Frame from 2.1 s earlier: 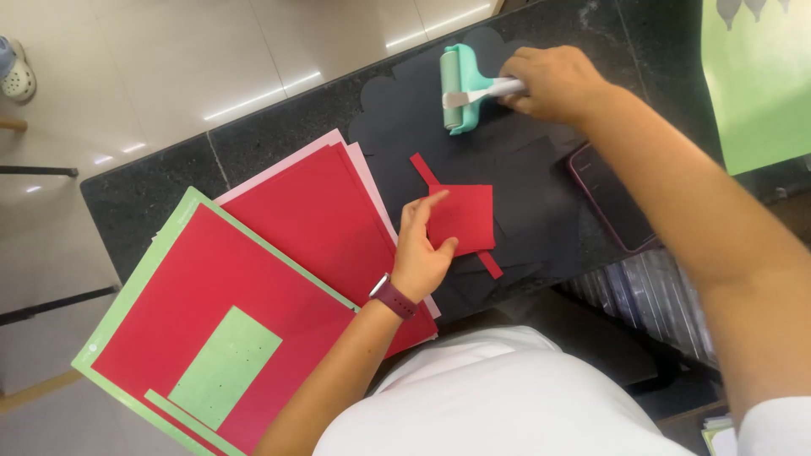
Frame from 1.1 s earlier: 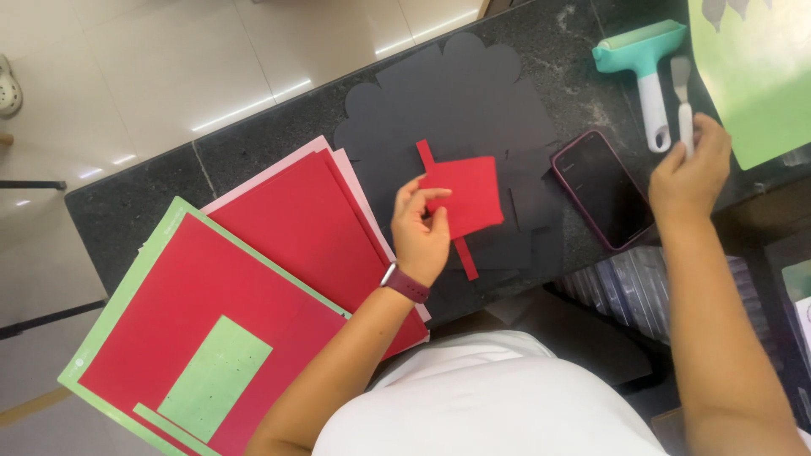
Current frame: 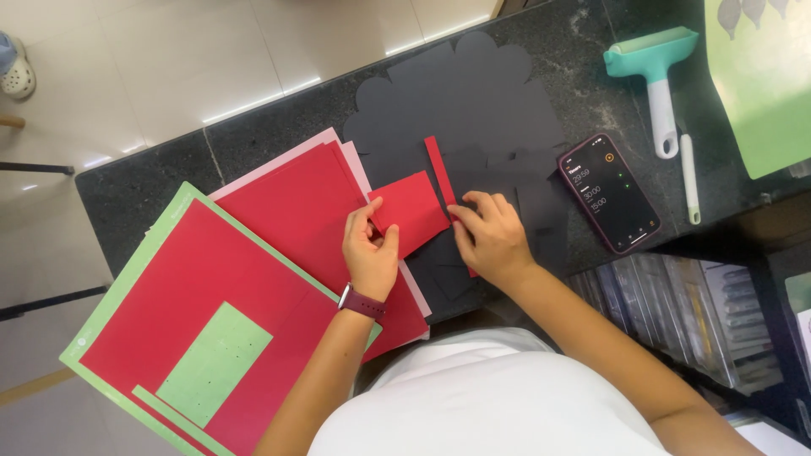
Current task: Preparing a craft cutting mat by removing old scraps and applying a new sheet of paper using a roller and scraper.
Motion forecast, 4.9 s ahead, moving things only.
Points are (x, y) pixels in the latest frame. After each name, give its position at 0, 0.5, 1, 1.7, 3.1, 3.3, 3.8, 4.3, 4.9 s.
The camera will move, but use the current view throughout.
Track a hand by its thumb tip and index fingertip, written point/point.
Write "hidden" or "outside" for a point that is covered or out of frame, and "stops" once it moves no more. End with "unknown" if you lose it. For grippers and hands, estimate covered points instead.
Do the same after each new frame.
green cutting mat: (215, 339) (215, 339) (215, 339) (215, 339) (215, 339) (215, 339) (200, 342) (138, 358) (216, 299)
red cardstock sheet with cutouts: (213, 301) (213, 301) (213, 301) (213, 301) (213, 301) (213, 301) (203, 300) (143, 299) (213, 249)
small stack of red paper squares: (409, 213) (412, 213) (411, 218) (419, 221) (425, 199) stops
narrow red paper strip: (446, 190) (455, 207) (455, 207) (453, 200) (476, 236) stops
black paper square: hidden (552, 209) (552, 209) (552, 209) (544, 204) (533, 186) (455, 211) stops
red paper square: hidden hidden hidden hidden hidden hidden hidden (187, 440) (219, 337)
left hand: (395, 231)/(381, 201) (400, 231)/(392, 200) (395, 235)/(376, 196) (400, 247)/(375, 201) (352, 306)/(345, 281) (251, 367)/(216, 359) (252, 451)/(252, 436) (199, 449)/(183, 417) (232, 412)/(223, 388)
right hand: (459, 220)/(452, 208) (627, 164)/(609, 159) (614, 174)/(626, 142) (458, 247)/(462, 215) (542, 226)/(533, 167) (531, 204)/(517, 152) (287, 409)/(252, 382) (208, 450)/(175, 395) (242, 327)/(242, 322)

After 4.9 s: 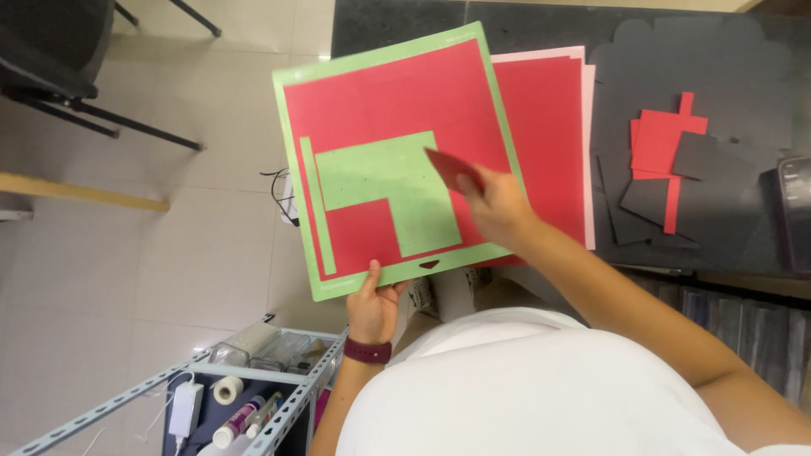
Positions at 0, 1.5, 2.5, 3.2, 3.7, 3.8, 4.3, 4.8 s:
green cutting mat: (399, 162) (445, 118) (385, 127) (351, 122) (351, 114) (346, 115) (246, 176) (245, 202)
red cardstock sheet with cutouts: (399, 124) (338, 11) (394, 180) (343, 197) (342, 194) (332, 198) (332, 178) (314, 215)
red paper square: (454, 171) (713, 141) stops
red paper square: hidden hidden hidden (424, 203) (439, 204) (464, 197) (660, 155) (660, 155)
left hand: (374, 265)/(367, 243) (417, 68)/(471, 28) (449, 217)/(413, 192) (380, 221)/(392, 198) (380, 220)/(395, 197) (371, 223)/(389, 201) (215, 275)/(213, 248) (261, 283)/(273, 248)
right hand: (462, 177)/(452, 177) (489, 143)/(419, 137) (428, 127)/(422, 116) (430, 196)/(431, 184) (444, 191)/(444, 172) (480, 187)/(489, 174) (496, 169)/(520, 119) (382, 182)/(398, 120)

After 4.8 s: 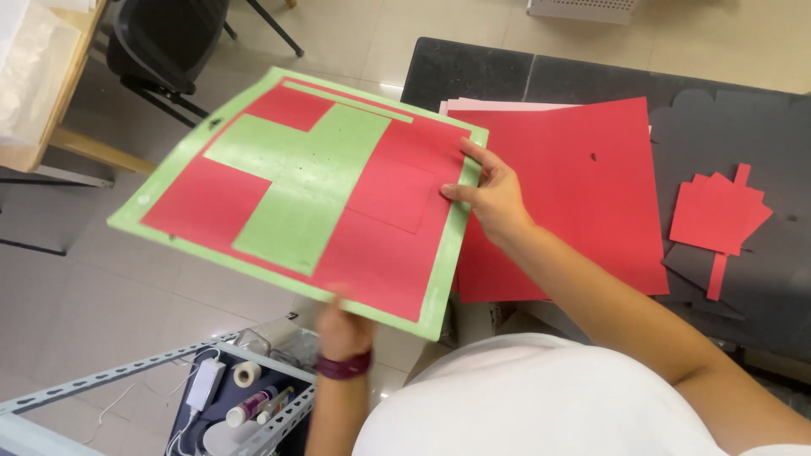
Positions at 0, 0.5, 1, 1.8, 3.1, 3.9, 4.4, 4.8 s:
green cutting mat: (317, 190) (339, 158) (451, 155) (328, 142) (432, 119) (441, 142) (383, 139) (239, 120)
red cardstock sheet with cutouts: (367, 215) (389, 255) (457, 218) (308, 216) (454, 167) (497, 222) (522, 166) (536, 137)
red paper square: hidden (452, 223) (521, 215) (756, 158) (761, 198) stops
left hand: (320, 260)/(333, 233) (392, 301)/(391, 250) (446, 236)/(450, 203) (282, 240)/(285, 206) (409, 207)/(404, 194) (500, 160)/(507, 144) (337, 146)/(340, 129) (96, 151)/(79, 163)
right hand: (439, 194)/(462, 142) (450, 239)/(423, 153) (531, 203)/(524, 205) (771, 173)/(767, 145) (508, 163)/(571, 118) (502, 191)/(497, 208) (538, 188)/(532, 193) (574, 120)/(580, 133)

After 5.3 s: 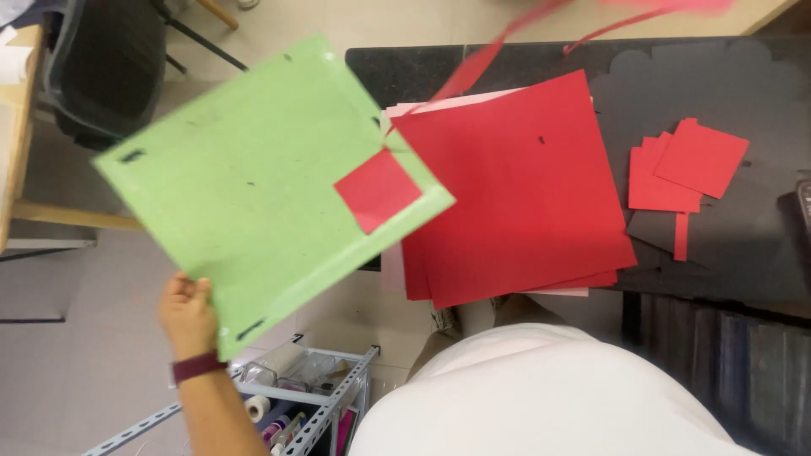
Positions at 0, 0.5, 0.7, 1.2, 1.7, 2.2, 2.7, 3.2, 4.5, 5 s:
green cutting mat: (272, 196) (396, 193) (407, 204) (407, 204) (407, 204) (407, 204) (407, 204) (402, 203) (435, 208) (441, 193)
red cardstock sheet with cutouts: (597, 94) (704, 52) (634, 133) (694, 138) (611, 121) (492, 145) (702, 113) outside hidden hidden
uncut red cardstock sheet: (513, 190) (513, 190) (513, 190) (513, 190) (513, 190) (513, 190) (513, 190) (513, 190) (574, 155) (418, 202)
left hand: (203, 282)/(195, 271) (340, 277)/(320, 265) (388, 242)/(375, 215) (479, 128)/(472, 121) (465, 122)/(469, 129) (473, 121)/(491, 120) (391, 170)/(381, 168) (295, 226)/(296, 224) (381, 275)/(345, 250) (369, 234)/(349, 212)

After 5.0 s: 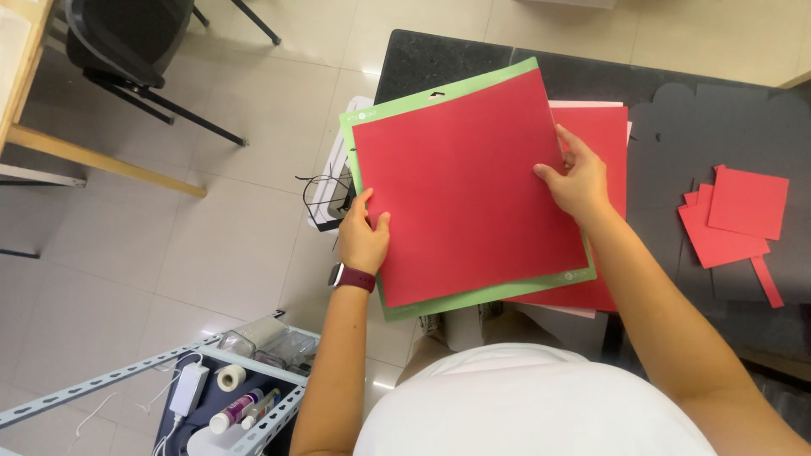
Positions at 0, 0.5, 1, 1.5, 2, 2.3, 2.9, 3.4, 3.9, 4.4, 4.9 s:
teal roller with white handle: outside outside outside outside outside outside outside (602, 180) (567, 179) (501, 220) (488, 247)
green cutting mat: (466, 190) (465, 189) (466, 192) (448, 193) (458, 202) (486, 205) (485, 207) (491, 199) (489, 197) (501, 195) (503, 192)
uncut red cardstock sheet: (465, 190) (464, 192) (465, 196) (455, 195) (458, 203) (488, 206) (493, 207) (494, 198) stops
left hand: (388, 218)/(371, 192) (385, 219)/(372, 193) (384, 219)/(371, 194) (381, 220)/(347, 199) (398, 139)/(401, 124) (441, 140)/(434, 119) (472, 320)/(467, 328) (484, 323)/(488, 335) (480, 320)/(486, 317) (480, 324)/(479, 313) (483, 323)/(483, 310)
right hand: (538, 170)/(559, 126) (539, 166)/(552, 128) (537, 168)/(547, 136) (533, 167)/(553, 156) (749, 219)/(739, 207) outside outside (645, 200)/(601, 181) (599, 201)/(581, 178) (547, 233)/(531, 221) (544, 274)/(517, 236)

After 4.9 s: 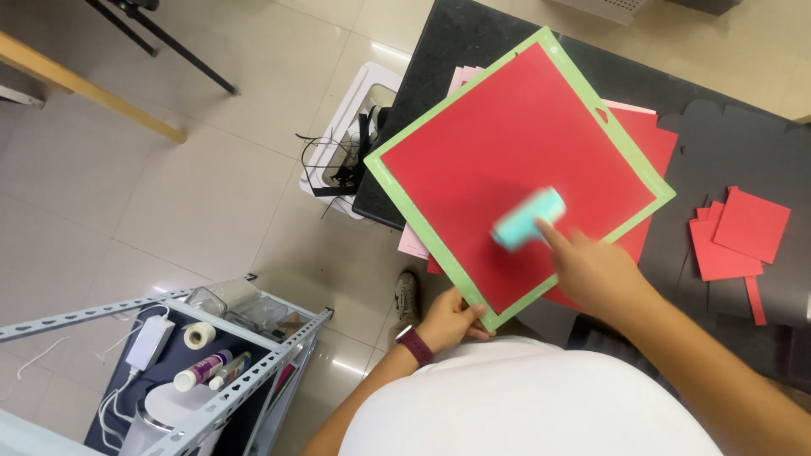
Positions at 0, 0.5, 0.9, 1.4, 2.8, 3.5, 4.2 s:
teal roller with white handle: (532, 222) (468, 217) (468, 231) (606, 246) hidden hidden hidden
green cutting mat: (520, 180) (521, 177) (518, 177) (522, 186) outside outside outside
uncut red cardstock sheet: (520, 180) (521, 177) (518, 177) (522, 186) outside outside outside
left hand: (485, 306)/(485, 294) (483, 304)/(482, 296) (482, 308)/(483, 291) (467, 296)/(471, 299) outside outside outside
right hand: (562, 263)/(539, 222) (494, 244)/(476, 223) (499, 269)/(474, 229) (627, 273)/(607, 242) (326, 393)/(308, 360) outside outside

